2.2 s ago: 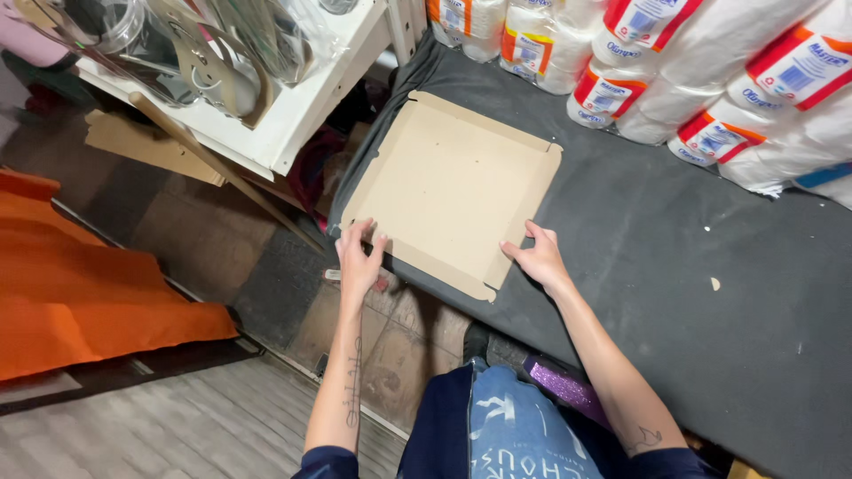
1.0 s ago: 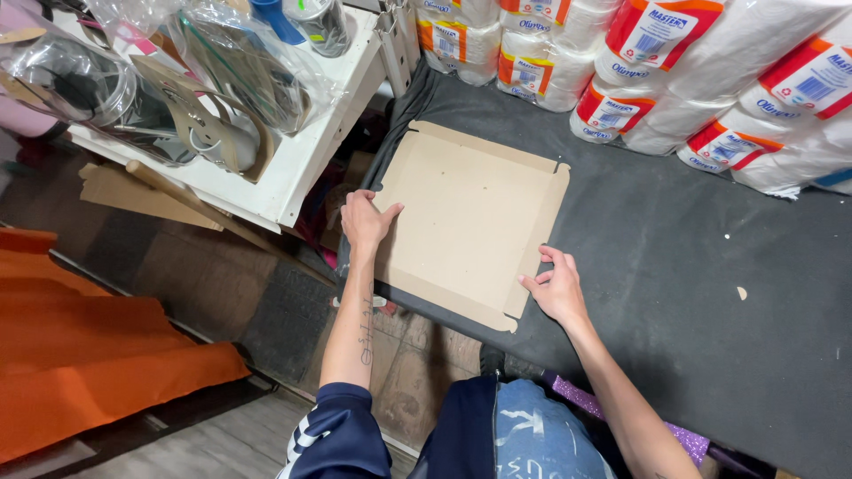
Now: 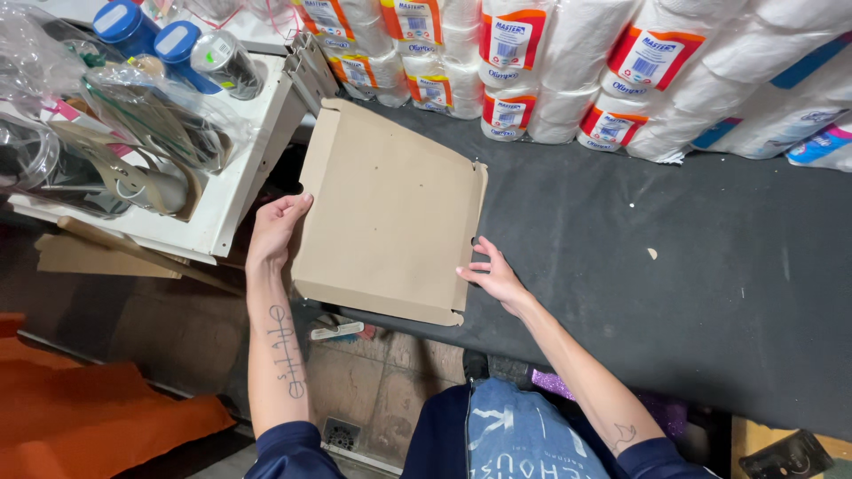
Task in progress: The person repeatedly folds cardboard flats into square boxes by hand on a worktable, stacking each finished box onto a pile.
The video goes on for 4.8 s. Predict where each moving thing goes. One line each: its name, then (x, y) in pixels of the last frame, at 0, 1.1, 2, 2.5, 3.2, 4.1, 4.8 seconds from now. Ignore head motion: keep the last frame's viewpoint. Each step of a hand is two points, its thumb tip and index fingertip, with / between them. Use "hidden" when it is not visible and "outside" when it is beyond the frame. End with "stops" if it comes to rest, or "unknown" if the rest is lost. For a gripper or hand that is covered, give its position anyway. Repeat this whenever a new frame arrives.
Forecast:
brown cardboard box flat: (390, 213) (617, 257) (600, 255) stops
left hand: (309, 198)/(309, 203) (517, 241)/(521, 240) (652, 346)/(642, 351) (653, 347)/(645, 343) (544, 349)/(543, 343) (608, 351)/(605, 353) (530, 326)/(536, 324)
right hand: (457, 274)/(482, 242) (732, 304)/(775, 272) (678, 365)/(676, 360) (662, 358)/(666, 348) (687, 339)/(683, 325) (625, 371)/(626, 366) (680, 348)/(667, 342)

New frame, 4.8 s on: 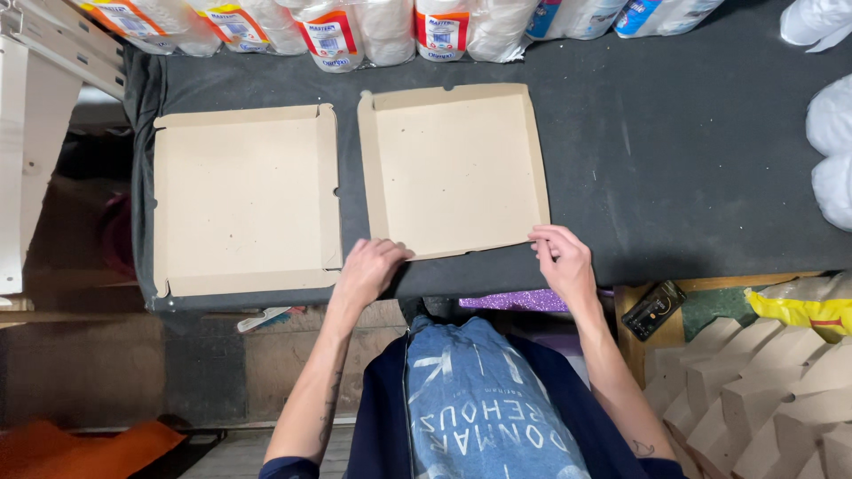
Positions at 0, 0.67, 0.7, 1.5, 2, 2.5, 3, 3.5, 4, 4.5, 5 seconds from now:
brown cardboard box flat: (454, 170) (447, 182) (447, 183) (443, 173) (446, 170) (445, 170) (444, 165) (495, 178) (601, 204) (696, 163) (702, 140)
left hand: (404, 263)/(409, 259) (472, 279)/(471, 279) (472, 277)/(470, 276) (457, 272)/(462, 259) (445, 289)/(467, 275) (456, 265)/(456, 267) (454, 268)/(453, 266) (524, 278)/(531, 277) (467, 193)/(477, 171) (629, 132)/(589, 97) (616, 142)/(608, 123)
right hand: (536, 245)/(524, 242) (494, 296)/(497, 291) (493, 297)/(496, 291) (484, 277)/(479, 271) (497, 252)/(484, 240) (479, 284)/(480, 281) (462, 272)/(461, 261) (586, 232)/(585, 224) (740, 257)/(715, 232) (801, 205)/(802, 219) (769, 190)/(811, 203)

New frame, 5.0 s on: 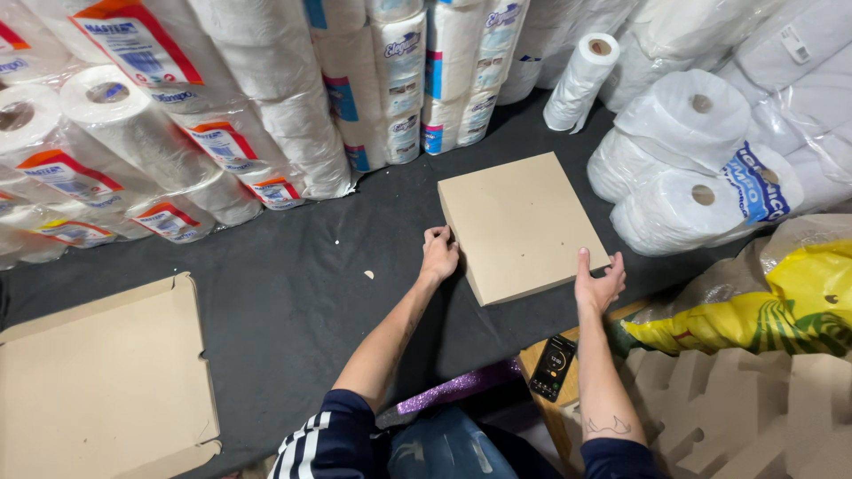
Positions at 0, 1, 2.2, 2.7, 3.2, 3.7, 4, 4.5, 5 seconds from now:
brown cardboard box flat: (519, 226) (537, 228) stops
brown cardboard box flat: (100, 392) (100, 392) (211, 369) (341, 347) (364, 342) (378, 334) (378, 334) (368, 339) (328, 337)
brown cardboard box flat: hidden hidden outside outside (94, 466) (106, 455) (111, 447) (79, 426) (82, 420)
left hand: (457, 244)/(448, 229) outside outside (216, 405)/(212, 384) (238, 439)/(209, 401) (227, 426)/(213, 409) (218, 444)/(214, 398) (184, 378)/(178, 360) (366, 438)/(359, 410)
right hand: (583, 252)/(618, 253) (198, 453)/(185, 404) (257, 346)/(242, 318) (403, 321)/(398, 305) (434, 362)/(432, 367) (459, 359)/(444, 377) (463, 363)/(444, 379) (437, 362)/(435, 373) (409, 346)/(395, 355)

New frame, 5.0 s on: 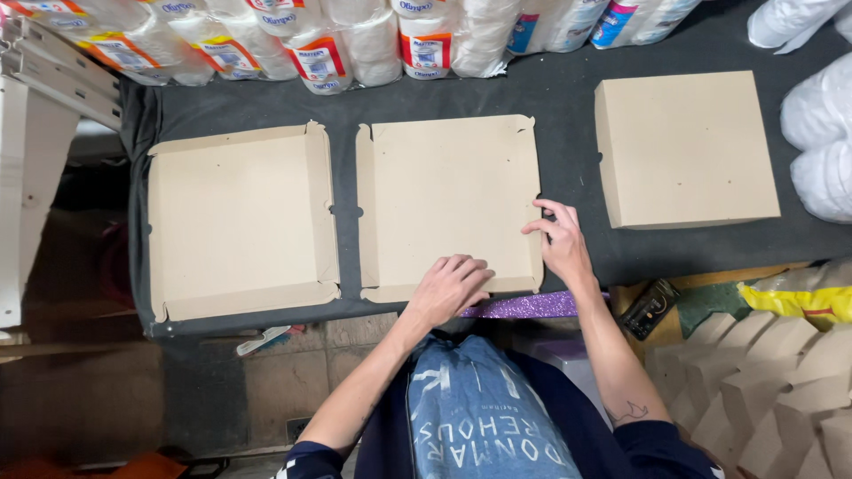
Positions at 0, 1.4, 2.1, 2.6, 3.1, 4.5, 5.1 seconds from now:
brown cardboard box flat: (450, 206) (440, 182) (428, 179) (428, 168) (432, 176) (447, 176) (448, 174)
left hand: (492, 300)/(487, 275) (432, 294)/(442, 279) (452, 277)/(450, 279) (470, 254)/(473, 257) (462, 277)/(469, 258) (460, 271)/(451, 269) (408, 256)/(407, 242)
right hand: (544, 230)/(528, 235) (518, 238)/(515, 223) (467, 292)/(470, 291) (494, 268)/(495, 260) (507, 263)/(502, 260) (474, 288)/(482, 283) (484, 277)/(478, 268)

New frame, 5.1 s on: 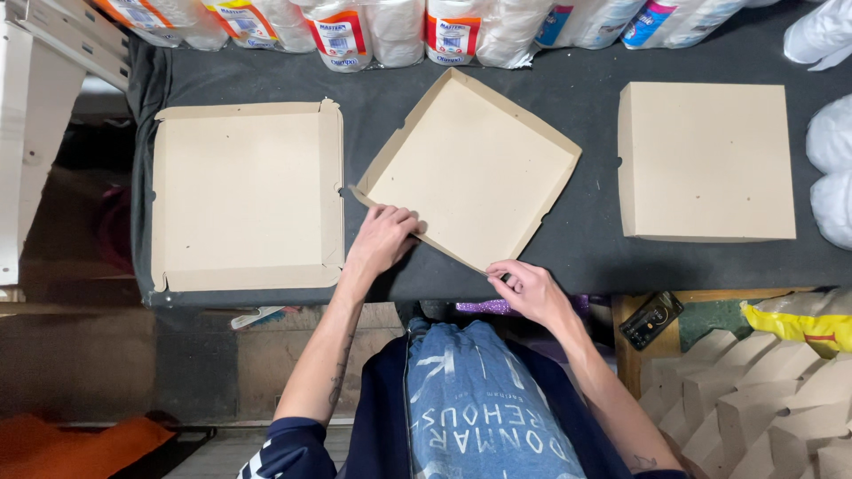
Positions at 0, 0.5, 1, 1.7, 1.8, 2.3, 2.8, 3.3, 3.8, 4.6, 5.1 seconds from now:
brown cardboard box flat: (469, 172) (471, 174) (467, 169) (470, 179) (479, 189) (537, 191) (668, 190) (694, 168) (714, 165) stops
left hand: (418, 250)/(418, 236) (466, 300)/(493, 277) (470, 266)/(460, 269) (492, 287)/(486, 282) (506, 292)/(506, 288) (423, 242)/(441, 223) (563, 187)/(557, 181) (624, 136)/(605, 148) (533, 251)/(530, 246) (316, 325)/(290, 302) (264, 321)/(257, 314)
right hand: (495, 279)/(489, 269) (503, 275)/(494, 251) (482, 287)/(487, 285) (518, 260)/(528, 248) (562, 238)/(568, 232) (664, 219)/(649, 199) (827, 210)/(835, 206) (828, 171)/(828, 176) (632, 180)/(632, 177) (309, 240)/(321, 211) (290, 207)/(305, 193)

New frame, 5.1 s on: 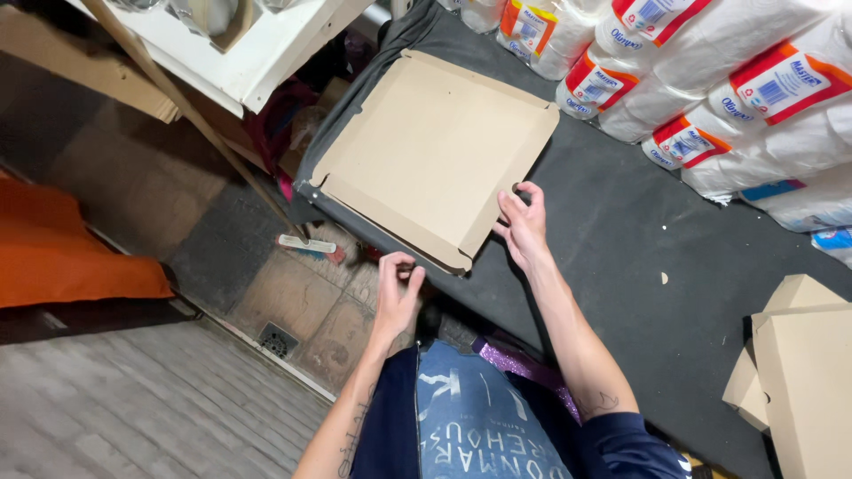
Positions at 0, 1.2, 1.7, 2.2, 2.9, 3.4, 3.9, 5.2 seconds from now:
brown cardboard box flat: (435, 157) (618, 266) (608, 259) (610, 254) (605, 250) (610, 248) (612, 255) (618, 250)
left hand: (422, 271)/(415, 261) (545, 241)/(559, 247) (626, 371)/(630, 347) (639, 358)/(625, 352) (649, 356)/(631, 354) (550, 327)/(559, 318) (580, 376)/(619, 360) (543, 313)/(550, 315)
right hand: (502, 195)/(515, 191) (705, 367)/(714, 345) (662, 390)/(666, 381) (669, 384)/(667, 380) (660, 367)/(663, 360) (680, 362)/(682, 354) (610, 368)/(624, 357) (675, 352)/(670, 338)

